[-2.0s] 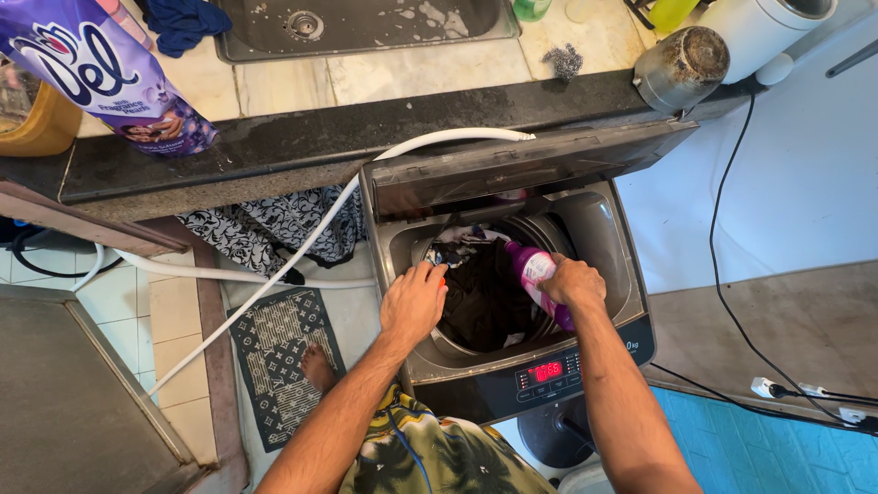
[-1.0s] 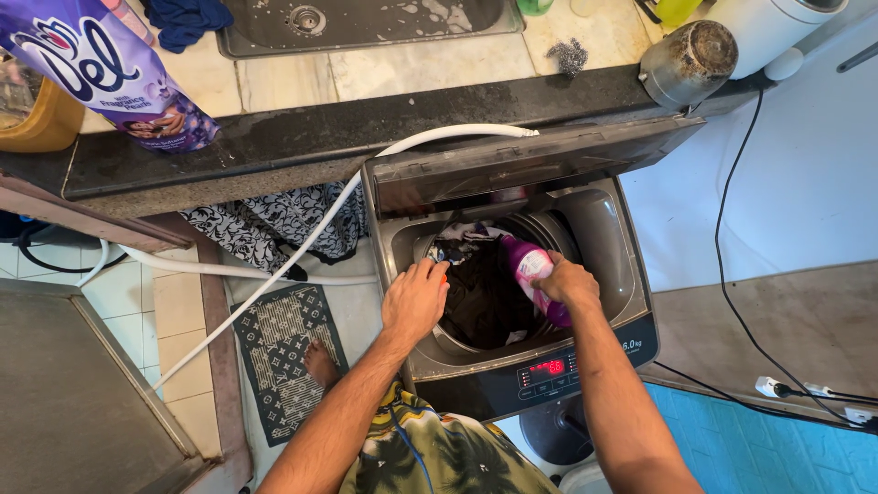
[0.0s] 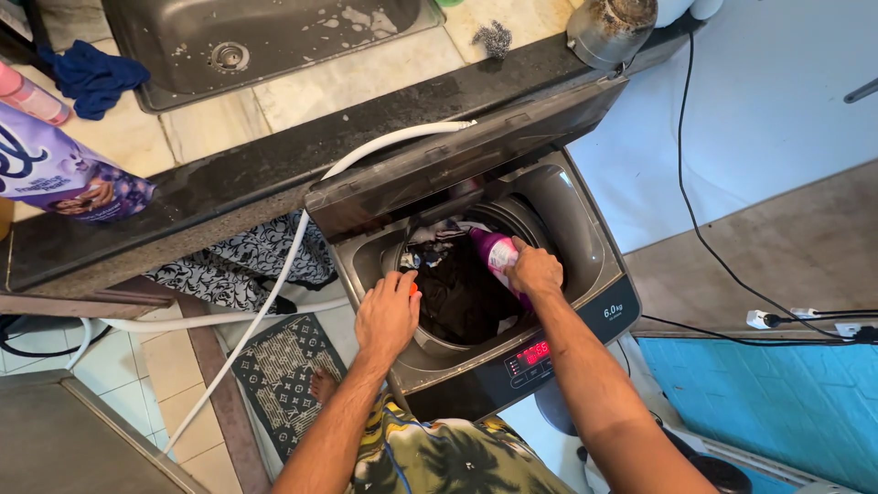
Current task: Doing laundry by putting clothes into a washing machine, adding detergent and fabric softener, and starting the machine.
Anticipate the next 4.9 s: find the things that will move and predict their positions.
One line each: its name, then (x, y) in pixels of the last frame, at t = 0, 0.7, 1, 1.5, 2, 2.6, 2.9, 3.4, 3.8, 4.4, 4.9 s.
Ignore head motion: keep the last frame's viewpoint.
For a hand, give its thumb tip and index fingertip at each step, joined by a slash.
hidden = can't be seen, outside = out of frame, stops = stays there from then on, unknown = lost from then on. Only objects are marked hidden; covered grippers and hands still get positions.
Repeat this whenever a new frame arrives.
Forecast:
purple detergent bottle: (502, 261) (502, 260) (499, 260) (503, 262) (501, 264) (501, 262) (503, 264) (506, 283) (501, 280) (514, 274) (512, 275)
left hand: (419, 295)/(413, 273) (419, 295)/(412, 273) (418, 295)/(412, 273) (419, 298)/(413, 276) (419, 298)/(412, 276) (418, 298)/(411, 278) (416, 300)/(417, 282) (488, 266)/(502, 285) (488, 265)/(500, 283) (498, 262)/(514, 273) (494, 264)/(512, 273)
right hand: (503, 271)/(515, 236) (505, 272)/(514, 236) (503, 273)/(513, 237) (503, 275)/(517, 239) (507, 276)/(516, 240) (505, 276)/(516, 239) (504, 276)/(516, 239) (497, 273)/(517, 265) (495, 268)/(515, 258) (504, 259)/(526, 249) (500, 262)/(523, 251)

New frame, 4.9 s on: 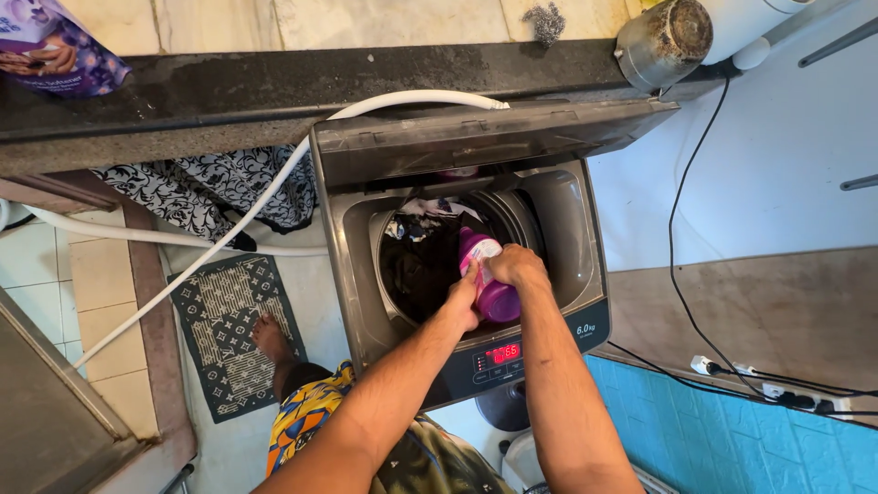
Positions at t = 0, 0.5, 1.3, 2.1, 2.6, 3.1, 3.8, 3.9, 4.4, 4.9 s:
purple detergent bottle: (488, 274) (491, 274) (502, 275) (510, 273) (496, 291) (451, 294) (292, 279) (243, 260) outside outside
orange bottle cap: hidden hidden hidden hidden hidden (401, 211) (196, 202) (222, 168) outside hidden
left hand: (473, 259)/(487, 271) (475, 257)/(492, 269) (485, 253)/(506, 264) (492, 251)/(512, 262) (459, 251)/(459, 254) (403, 226)/(407, 190) (190, 227)/(178, 148) (113, 200)/(43, 69) outside unknown
right hand: (482, 259)/(506, 253) (485, 259)/(509, 254) (497, 256)/(519, 256) (505, 255)/(527, 253) (504, 283)/(496, 278) (440, 311)/(485, 258) (312, 306)/(353, 227) (273, 294)/(316, 211) outside outside

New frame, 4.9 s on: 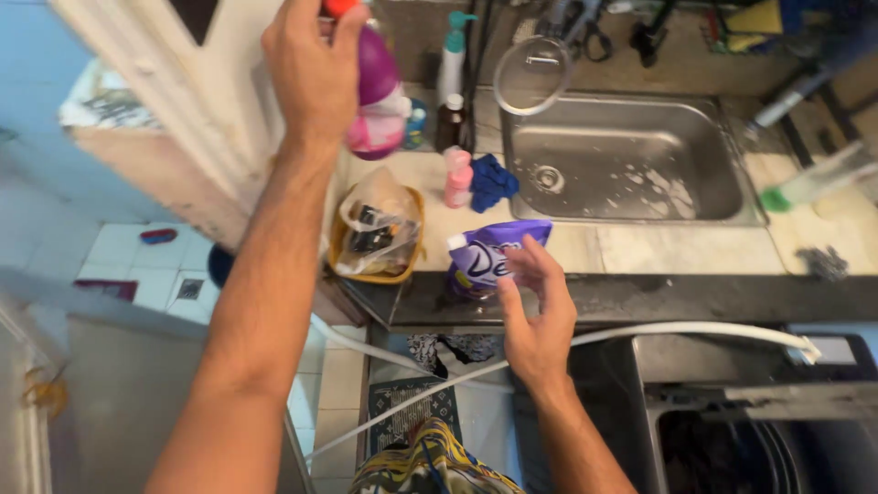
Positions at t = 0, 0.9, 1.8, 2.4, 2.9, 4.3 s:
purple detergent bottle: (370, 85) (415, 191) hidden hidden hidden hidden
purple Del fabric softener pouch: (491, 257) (481, 301) (367, 344) hidden hidden hidden
black and white patterned curtain: (453, 350) (453, 350) (416, 351) (431, 351) (434, 347) (639, 447)
left hand: (363, 14)/(345, 1) (484, 310)/(468, 307) (362, 348)/(361, 354) (418, 345)/(417, 344) (427, 327)/(422, 322) outside
right hand: (502, 283)/(527, 242) (544, 418)/(545, 394) (436, 337)/(434, 328) (451, 353)/(455, 333) (450, 352)/(457, 331) outside

